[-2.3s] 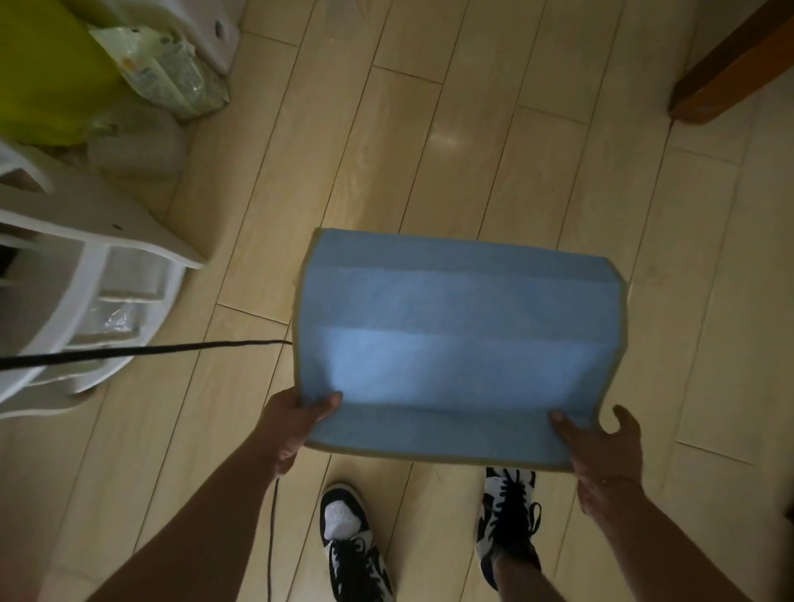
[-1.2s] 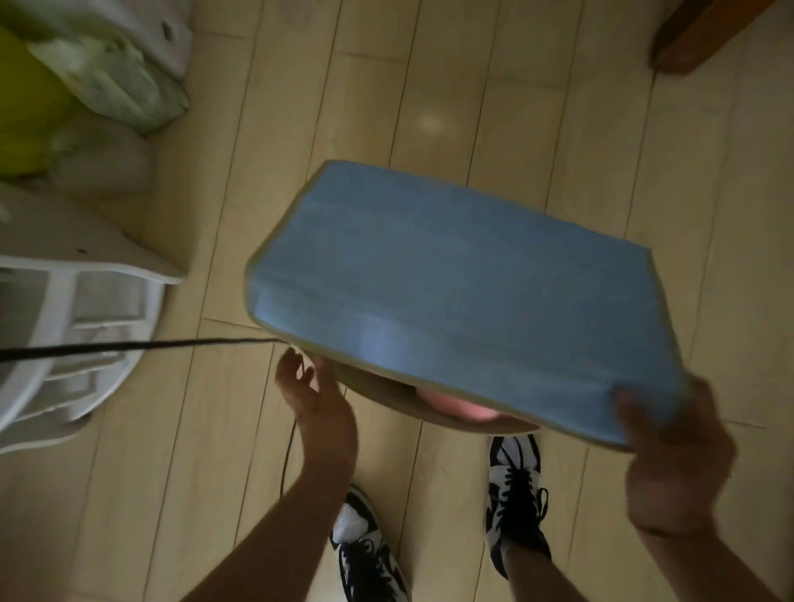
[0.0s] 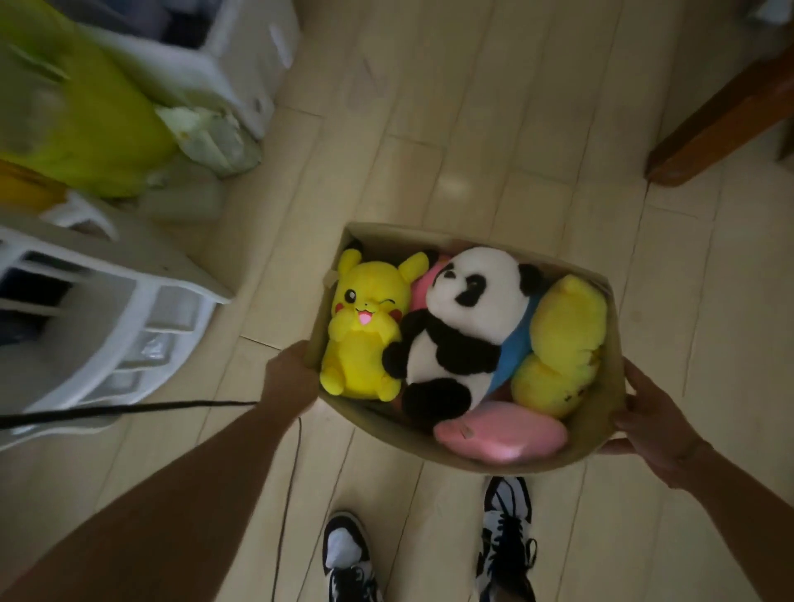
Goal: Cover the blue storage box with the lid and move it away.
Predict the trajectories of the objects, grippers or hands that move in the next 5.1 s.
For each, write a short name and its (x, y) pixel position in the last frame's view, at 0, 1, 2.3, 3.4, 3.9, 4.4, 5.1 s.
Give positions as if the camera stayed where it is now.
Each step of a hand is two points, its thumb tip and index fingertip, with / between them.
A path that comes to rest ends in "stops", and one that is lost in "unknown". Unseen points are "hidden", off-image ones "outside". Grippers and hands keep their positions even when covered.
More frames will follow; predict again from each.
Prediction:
blue fabric storage box with flap lid: (465, 350) hidden hidden outside stops
panda plush toy: (462, 333) (462, 333) (462, 333) outside outside outside outside

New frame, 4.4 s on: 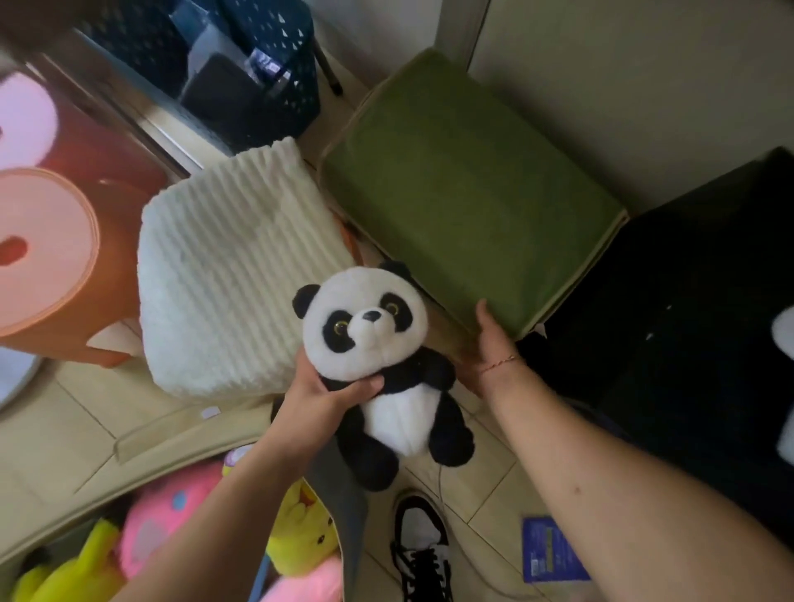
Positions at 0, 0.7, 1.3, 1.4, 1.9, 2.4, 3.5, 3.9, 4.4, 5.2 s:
blue fabric storage box with flap lid: (186, 521) (186, 521) (186, 521) (186, 521) (186, 521) (186, 521) outside outside outside outside
panda plush toy: (382, 372) (444, 217) (462, 201) (461, 214) hidden hidden hidden hidden hidden hidden
green fabric storage box with flap lid: (471, 201) (542, 136) (564, 122) (545, 126) (471, 209) (483, 210) hidden hidden (282, 478) (282, 478)
left hand: (385, 383)/(353, 329) (450, 217)/(428, 207) (436, 187)/(426, 157) (449, 214)/(453, 162) (391, 240)/(403, 262) (409, 241)/(418, 261) outside outside outside outside
right hand: (472, 296)/(455, 322) outside/(754, 58) (709, 121)/(675, 137) (656, 159)/(632, 170) (489, 328)/(490, 345) (501, 318)/(479, 336) (149, 500)/(149, 471) outside/(45, 564) outside outside

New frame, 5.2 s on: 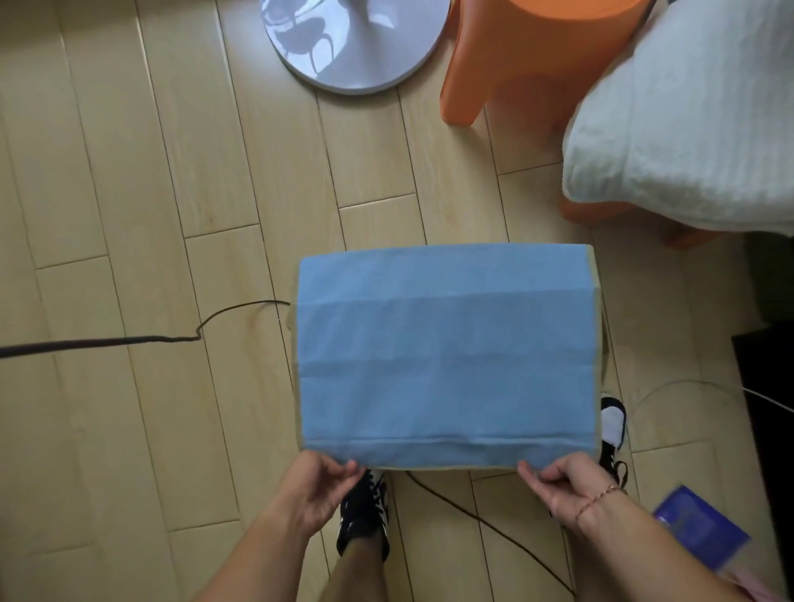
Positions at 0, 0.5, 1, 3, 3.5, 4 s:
blue fabric storage box with flap lid: (449, 357) (451, 336) (444, 325) hidden hidden outside
left hand: (343, 485)/(350, 448) (363, 421)/(356, 401) (289, 391)/(283, 391) unknown
right hand: (544, 489)/(540, 455) (534, 414)/(545, 399) (670, 368)/(679, 367) unknown

